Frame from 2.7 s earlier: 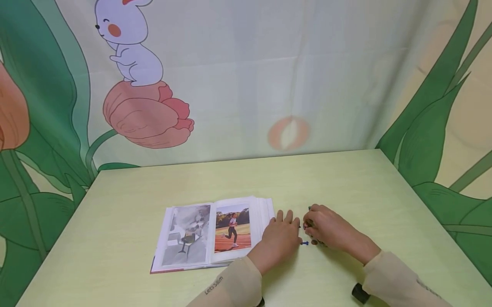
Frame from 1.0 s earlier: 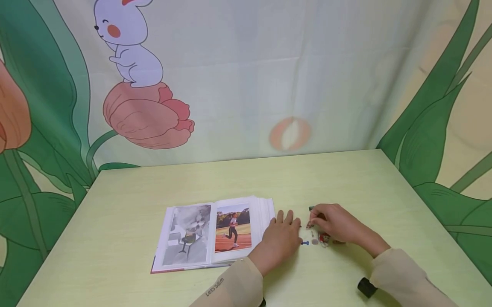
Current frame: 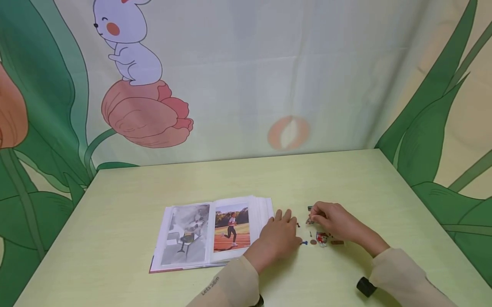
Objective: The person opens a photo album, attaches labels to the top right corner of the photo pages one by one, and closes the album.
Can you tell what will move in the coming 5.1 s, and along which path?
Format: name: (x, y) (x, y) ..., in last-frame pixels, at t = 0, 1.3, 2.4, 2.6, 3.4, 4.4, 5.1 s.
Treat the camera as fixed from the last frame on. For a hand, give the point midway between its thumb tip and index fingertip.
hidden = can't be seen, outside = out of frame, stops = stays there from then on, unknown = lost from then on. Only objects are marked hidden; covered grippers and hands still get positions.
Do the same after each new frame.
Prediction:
small cartoon puppy sticker: (310, 220) (304, 206) (279, 201) (273, 201) (246, 197) (214, 197) (207, 201)
left hand: (287, 220) (257, 203) (214, 205) (208, 207) (198, 215) unknown
right hand: (299, 212) (294, 202) (270, 196) (264, 195) (240, 190) (211, 191) (203, 193)

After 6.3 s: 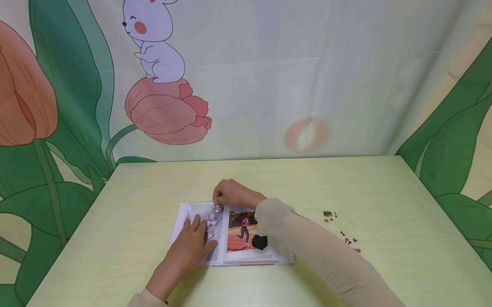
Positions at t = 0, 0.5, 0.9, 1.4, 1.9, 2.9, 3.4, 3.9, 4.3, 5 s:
right hand: (215, 198) (215, 197) (215, 198) (217, 196) (216, 211) (214, 210) (215, 206) (216, 211) (216, 211) (217, 205)

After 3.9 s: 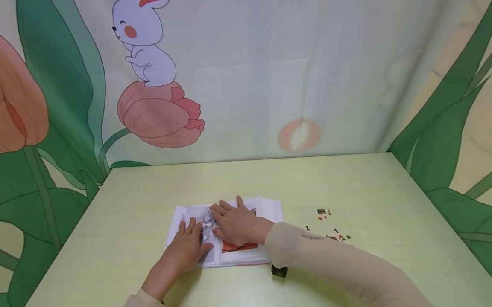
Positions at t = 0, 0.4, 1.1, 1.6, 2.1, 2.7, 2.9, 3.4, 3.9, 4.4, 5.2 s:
right hand: (211, 212) (211, 212) (212, 207) (210, 214) (211, 211) (213, 206) (212, 208) (210, 213) (213, 209) (214, 205) (231, 197)

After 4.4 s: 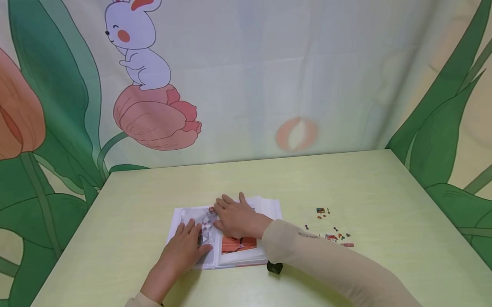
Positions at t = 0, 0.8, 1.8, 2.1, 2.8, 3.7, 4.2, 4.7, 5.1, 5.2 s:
left hand: (205, 227) (204, 225) (210, 216) (213, 216) (225, 218) (244, 218) (264, 217) (286, 219) (296, 222) (297, 222)
right hand: (213, 206) (229, 197) (261, 194) (270, 196) (287, 199) (311, 201) (317, 209) (314, 220) (313, 227) (313, 229)

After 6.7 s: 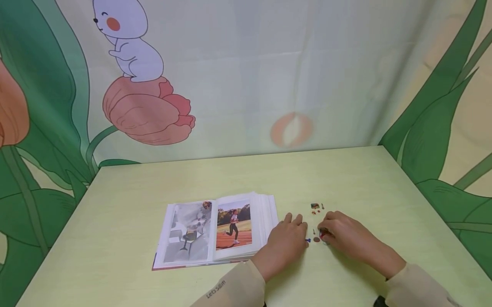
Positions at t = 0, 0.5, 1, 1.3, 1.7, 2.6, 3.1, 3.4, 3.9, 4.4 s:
larger red cartoon puppy sticker: (323, 235) (323, 235) (323, 235) (323, 235) (323, 235) (325, 237) (326, 235) (325, 237) (328, 237) (335, 238)
right hand: (307, 225) (307, 225) (308, 226) (308, 227) (308, 226) (309, 225) (311, 224) (311, 226) (312, 228) (317, 234)

